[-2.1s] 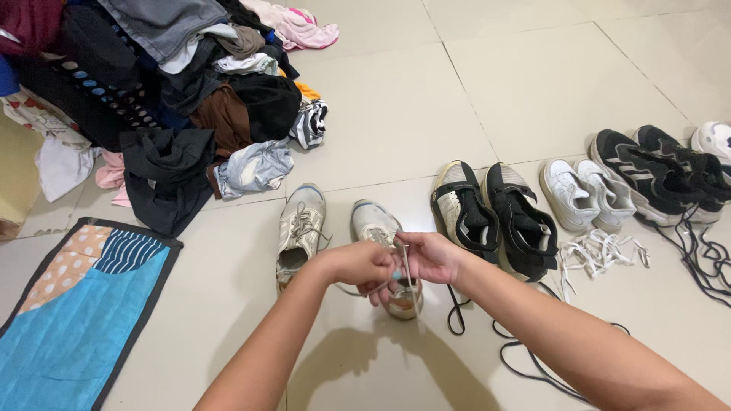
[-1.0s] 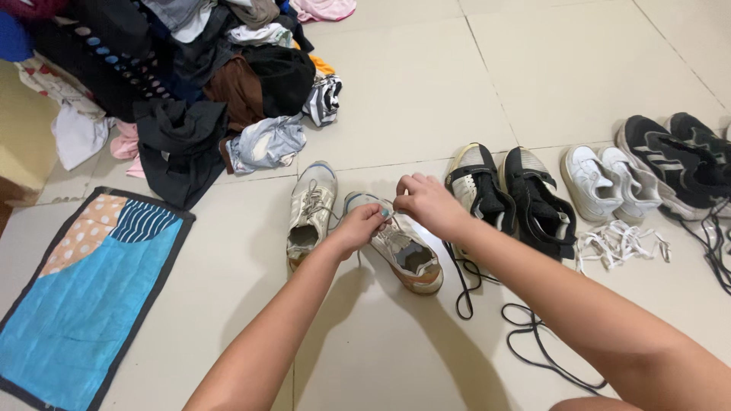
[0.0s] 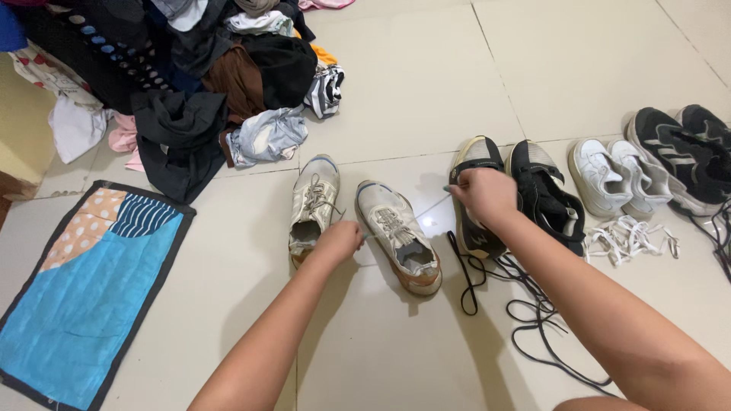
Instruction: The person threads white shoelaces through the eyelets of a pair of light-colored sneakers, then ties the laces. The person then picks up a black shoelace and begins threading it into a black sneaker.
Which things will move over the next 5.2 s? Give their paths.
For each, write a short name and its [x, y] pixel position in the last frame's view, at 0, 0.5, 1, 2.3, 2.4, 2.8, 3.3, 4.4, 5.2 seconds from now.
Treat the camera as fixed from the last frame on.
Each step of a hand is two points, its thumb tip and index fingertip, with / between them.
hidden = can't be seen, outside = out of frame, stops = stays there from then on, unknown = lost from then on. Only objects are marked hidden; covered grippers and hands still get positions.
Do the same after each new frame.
white shoelace: [395, 227] [391, 228] [396, 229] [399, 218] [398, 219] [401, 222] [398, 218] [401, 226] [392, 195]
left hand: [360, 235]/[357, 244] [381, 250]/[372, 230] [371, 236]/[375, 237] [386, 219]/[393, 209] [387, 218]/[392, 209] [399, 224]/[400, 216] [395, 215]/[398, 209] [372, 239]/[371, 235] [291, 232]/[284, 204]
right hand: [450, 191]/[463, 194] [419, 236]/[410, 225] [425, 226]/[425, 227] [413, 217]/[403, 210] [410, 219]/[403, 213] [410, 220]/[410, 207] [404, 221]/[409, 215] [443, 207]/[448, 210] [416, 248]/[418, 233]

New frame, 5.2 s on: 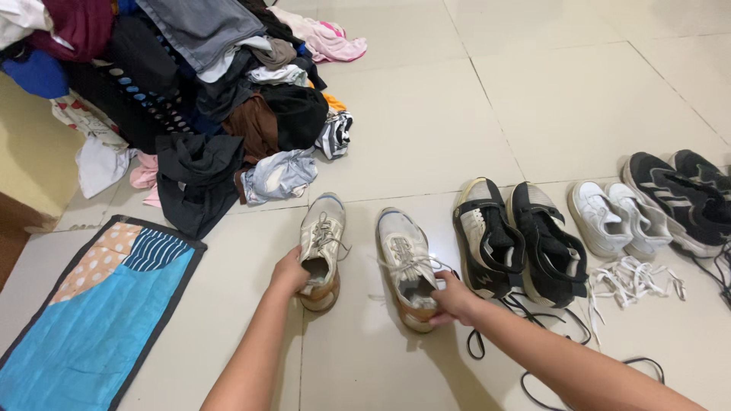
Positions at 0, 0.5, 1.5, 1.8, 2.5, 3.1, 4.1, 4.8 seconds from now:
light gray sneaker with tan heel: [408, 268] [398, 242] [411, 235] stops
light gray sneaker with tan heel: [321, 250] [356, 249] [367, 256] stops
black shoelace: [480, 333] [480, 333] [511, 313] [527, 309] [486, 184] [419, 161] [545, 41] [690, 21]
left hand: [305, 273]/[299, 244] [338, 274]/[339, 246] [487, 333]/[503, 335] [500, 321]/[504, 316] [393, 162]/[391, 159] [345, 71]/[356, 58] [350, 3]/[343, 28] [615, 32]/[592, 54]
right hand: [430, 293]/[431, 277] [413, 266]/[415, 251] [567, 359]/[545, 343] [548, 347]/[539, 329] [600, 198]/[603, 223] [525, 97]/[544, 101] [730, 72]/[719, 96] [680, 27]/[667, 46]

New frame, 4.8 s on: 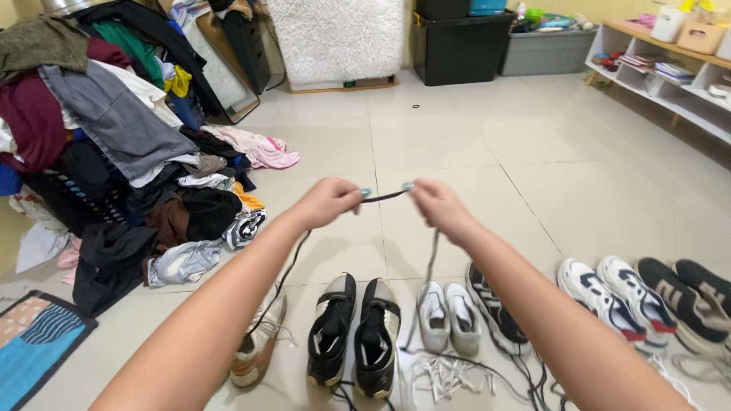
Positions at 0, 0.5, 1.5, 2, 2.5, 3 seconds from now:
black shoelace: [386, 195] [405, 224] [418, 348] [455, 356] [459, 384] [451, 360]
black sneaker with strap: [331, 331] [331, 331] [331, 331] [331, 331] [366, 364] [353, 406]
left hand: [363, 197]/[357, 210] [294, 229]/[293, 237] [391, 325]/[397, 320] [398, 351]/[391, 327] [348, 377]/[345, 360] [351, 396]/[341, 369]
right hand: [409, 190]/[409, 200] [525, 212]/[530, 226] [385, 292]/[386, 322] [410, 358]/[399, 348] [434, 337]/[427, 347] [382, 383]/[375, 382]

